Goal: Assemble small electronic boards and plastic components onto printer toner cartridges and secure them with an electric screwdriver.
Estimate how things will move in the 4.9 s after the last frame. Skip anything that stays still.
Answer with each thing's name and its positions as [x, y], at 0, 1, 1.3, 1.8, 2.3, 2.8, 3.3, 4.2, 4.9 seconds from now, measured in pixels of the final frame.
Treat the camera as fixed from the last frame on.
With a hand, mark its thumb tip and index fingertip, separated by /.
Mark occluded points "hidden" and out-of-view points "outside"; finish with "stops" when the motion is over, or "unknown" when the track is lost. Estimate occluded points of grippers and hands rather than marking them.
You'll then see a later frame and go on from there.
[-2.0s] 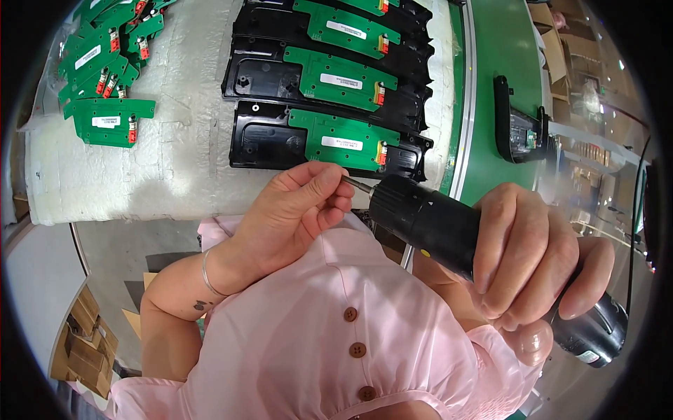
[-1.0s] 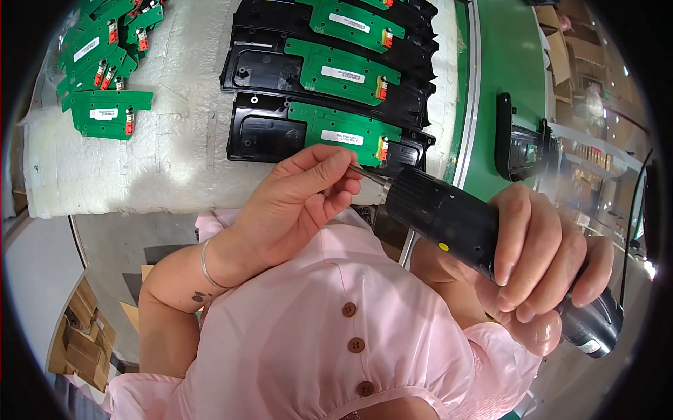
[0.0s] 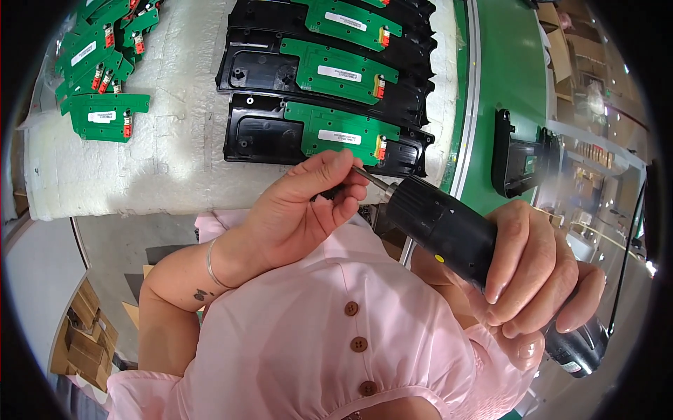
black electric screwdriver: [492, 257] [485, 159] [473, 148] [481, 147] [493, 233] [478, 126] [471, 101] [441, 111] [371, 73]
handful of small black screws: [330, 192] [322, 197] hidden hidden hidden hidden [308, 179] hidden [337, 176]
left hand: [332, 149]/[350, 161] [324, 160]/[359, 167] [331, 175]/[356, 183] [326, 164]/[341, 174] [326, 154]/[345, 158] [335, 172]/[364, 175] [342, 172]/[353, 170] [365, 171]/[383, 165] [354, 145]/[379, 141]
right hand: [507, 348]/[554, 322] [499, 173]/[526, 109] [479, 151]/[494, 88] [478, 168]/[508, 113] [525, 345]/[576, 302] [484, 124]/[499, 51] [459, 103]/[464, 54] [466, 120]/[473, 29] [349, 95]/[348, 14]

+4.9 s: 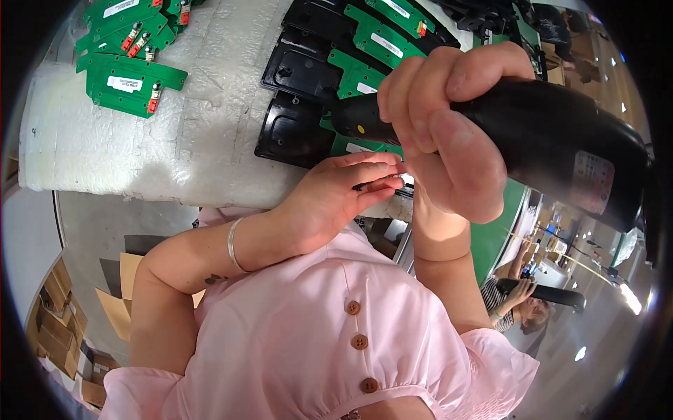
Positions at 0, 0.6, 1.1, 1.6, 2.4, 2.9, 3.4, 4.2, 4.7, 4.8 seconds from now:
black electric screwdriver: [484, 131] [515, 135] [469, 111] [480, 105] stops
black panel with green circuit board: [355, 84] [355, 84] [355, 84] [355, 84] [383, 111] [381, 104] hidden hidden hidden hidden
black panel with green circuit board: [387, 8] [387, 8] [387, 8] [387, 8] [387, 8] [393, 12] [370, 81] [524, 236] [481, 302] [490, 317]
right hand: [441, 132]/[464, 73] [527, 113]/[525, 104] [474, 101]/[475, 93] [384, 191]/[390, 161] [388, 68]/[396, 33] [392, 27]/outside [386, 129]/[408, 51] [500, 231]/[497, 222] [477, 288]/[478, 297] [487, 278]/[493, 285]

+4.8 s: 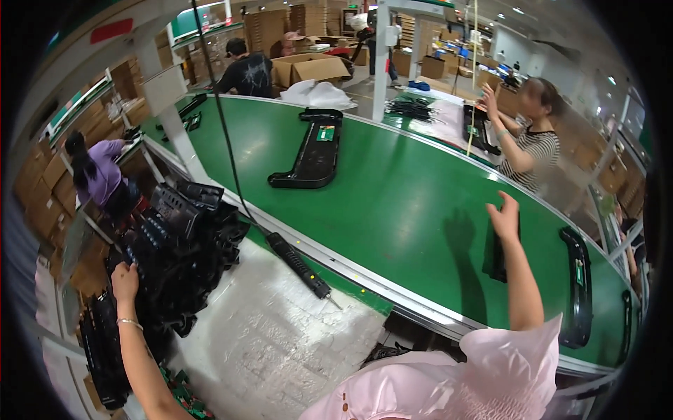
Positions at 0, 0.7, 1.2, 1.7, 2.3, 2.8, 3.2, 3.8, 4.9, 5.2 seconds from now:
black plastic button panel: [193, 352] [287, 378] [304, 391] stops
black plastic button panel: hidden hidden hidden [108, 268] [246, 352] [269, 362] [261, 363] [270, 369] stops
black plastic button panel: hidden hidden hidden hidden hidden hidden [162, 242] [192, 310] [252, 351] [252, 351]
black rubber button strip: hidden hidden hidden hidden hidden hidden hidden hidden [259, 311] [253, 288]
left hand: [133, 263]/[128, 272] [268, 376]/[260, 379] [134, 279]/[127, 286] [128, 301]/[123, 307] [250, 382]/[245, 382] [203, 325]/[202, 322] [154, 219]/[147, 222] [172, 305]/[172, 290] [210, 341]/[205, 332] [115, 307]/[109, 313]
right hand: [489, 205]/[499, 192] [308, 269]/[295, 256] [302, 318]/[288, 308] [303, 312]/[291, 302] [239, 323]/[227, 313] [277, 343]/[261, 336] [271, 327]/[255, 315] [237, 269]/[222, 256] [268, 296]/[267, 293] [272, 278]/[272, 277]

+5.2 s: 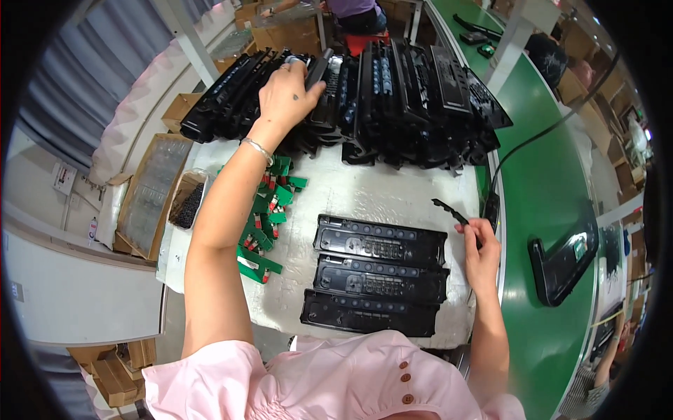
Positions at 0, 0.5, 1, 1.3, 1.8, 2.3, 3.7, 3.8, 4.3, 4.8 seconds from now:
black plastic button panel: [305, 84] [270, 59] [405, 202] [407, 204] [407, 204] [400, 200] [396, 211] [398, 211] [385, 212] [385, 212]
black rubber button strip: [452, 213] [470, 224] [491, 227] [465, 215] [409, 183] [397, 187] [393, 202] stops
left hand: [313, 78]/[299, 75] [254, 67]/[246, 66] [391, 189]/[394, 181] [442, 176]/[460, 206] [382, 178]/[389, 171] [364, 190]/[375, 186] [360, 194]/[369, 184] [354, 195]/[358, 180] [314, 221]/[321, 195] [303, 284]/[306, 260]
right hand: [470, 227]/[469, 225] [482, 237]/[480, 233] [516, 227]/[510, 220] [497, 218]/[492, 211] [434, 189]/[434, 183] [420, 193]/[416, 188] [448, 204]/[440, 192] [451, 208]/[445, 195] [480, 233]/[467, 212] [460, 268]/[457, 244]

